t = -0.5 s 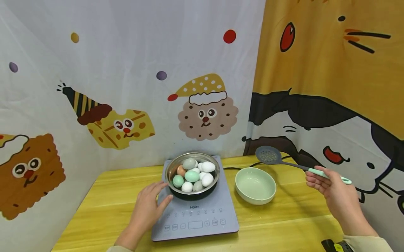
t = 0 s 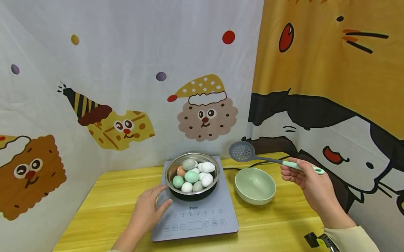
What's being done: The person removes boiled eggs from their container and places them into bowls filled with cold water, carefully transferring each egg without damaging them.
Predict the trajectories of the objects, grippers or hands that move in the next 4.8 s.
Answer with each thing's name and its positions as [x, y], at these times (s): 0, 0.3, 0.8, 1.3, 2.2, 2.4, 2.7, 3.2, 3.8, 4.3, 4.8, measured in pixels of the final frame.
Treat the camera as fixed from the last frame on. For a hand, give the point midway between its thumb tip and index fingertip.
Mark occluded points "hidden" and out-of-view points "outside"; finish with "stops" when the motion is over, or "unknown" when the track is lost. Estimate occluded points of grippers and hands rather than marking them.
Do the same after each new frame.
gray slotted spoon with mint handle: [275, 160] [257, 158] [218, 150] [209, 154] [192, 168] [187, 172] [189, 178] [210, 168] [281, 170] [284, 187] [282, 185]
gray egg: [189, 165] [189, 165] [189, 165] [181, 170] [172, 176] [172, 177] [172, 178] [179, 171] [242, 169] [249, 187] [246, 188]
left hand: [170, 196] [167, 222] [165, 236] stops
right hand: [292, 159] [274, 156] [230, 153] [220, 151] [194, 168] [193, 176] [197, 180] [227, 164] [296, 166] [298, 186] [292, 190]

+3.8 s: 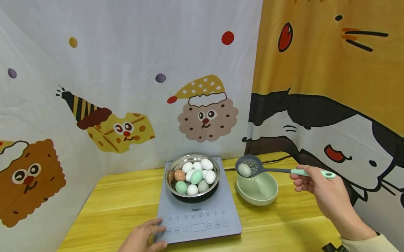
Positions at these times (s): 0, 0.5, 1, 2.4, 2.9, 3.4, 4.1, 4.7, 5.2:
gray slotted spoon with mint handle: [284, 170] [286, 188] [284, 186] [216, 171] [213, 169] [212, 177] [221, 173] [290, 175] [279, 189]
gray egg: [244, 169] [254, 188] [258, 184] stops
mint green egg: [196, 177] [196, 177] [196, 177] [190, 179] [183, 182] [182, 186] [182, 181] [247, 173] [247, 187]
right hand: [298, 166] [301, 186] [295, 190] [224, 174] [226, 171] [224, 179] [242, 165] [307, 171] [292, 191]

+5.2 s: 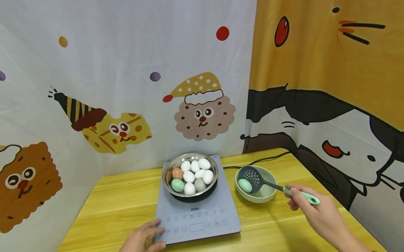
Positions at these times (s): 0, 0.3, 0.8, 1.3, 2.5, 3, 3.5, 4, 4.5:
gray slotted spoon with mint handle: [278, 187] [273, 187] [234, 173] [201, 182] [207, 176] [226, 174] [291, 169] [298, 178] [288, 178]
mint green egg: [178, 185] [178, 185] [178, 185] [177, 185] [174, 184] [189, 179] [244, 167] [259, 174] [248, 180]
right hand: [291, 189] [282, 199] [251, 186] [207, 192] [221, 172] [247, 168] [310, 165] [317, 178] [301, 183]

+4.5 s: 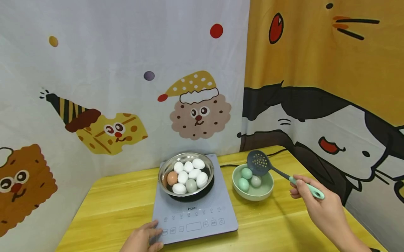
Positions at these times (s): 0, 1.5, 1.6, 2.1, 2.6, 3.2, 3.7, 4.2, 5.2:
gray slotted spoon with mint handle: [284, 175] [192, 188] [191, 187] [191, 187] [198, 182] [219, 173] [265, 167] [294, 185] [241, 176]
white egg: [179, 188] [179, 188] [171, 189] [175, 190] [172, 188] [182, 180] [221, 166] [256, 183] [253, 192]
right hand: [297, 180] [199, 199] [197, 199] [198, 199] [209, 184] [238, 167] [284, 163] [310, 184] [257, 192]

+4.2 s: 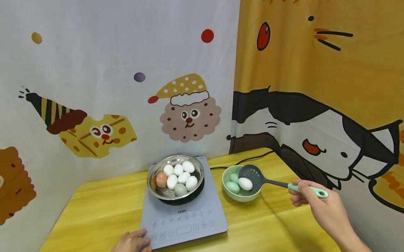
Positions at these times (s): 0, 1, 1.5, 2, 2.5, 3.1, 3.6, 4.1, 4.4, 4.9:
gray slotted spoon with mint handle: [282, 184] [232, 177] [200, 185] [199, 188] [199, 190] [203, 182] [221, 170] [266, 170] [281, 180] [267, 174]
white egg: [246, 183] [244, 193] stops
gray egg: [181, 190] [181, 190] [181, 190] [181, 190] [178, 193] [169, 191] [184, 175] [227, 168] [247, 175] [242, 183]
right hand: [296, 183] [248, 192] [209, 194] [207, 196] [211, 195] [220, 178] [240, 166] [283, 166] [294, 183] [276, 189]

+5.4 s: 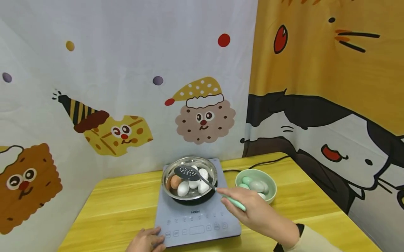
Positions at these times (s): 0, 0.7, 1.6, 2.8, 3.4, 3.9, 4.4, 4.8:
gray slotted spoon with mint handle: [210, 185] [212, 194] [222, 184] [291, 180] [237, 173] [198, 183] [191, 193] [212, 192]
white egg: [183, 189] [186, 191] [189, 190] [255, 173] stops
brown egg: [176, 182] [176, 182] [176, 182] [176, 182] [176, 182] [176, 182] [178, 188] [184, 191]
right hand: [221, 196] [222, 208] [242, 182] [306, 190] [256, 187] [207, 193] [198, 205] [226, 200]

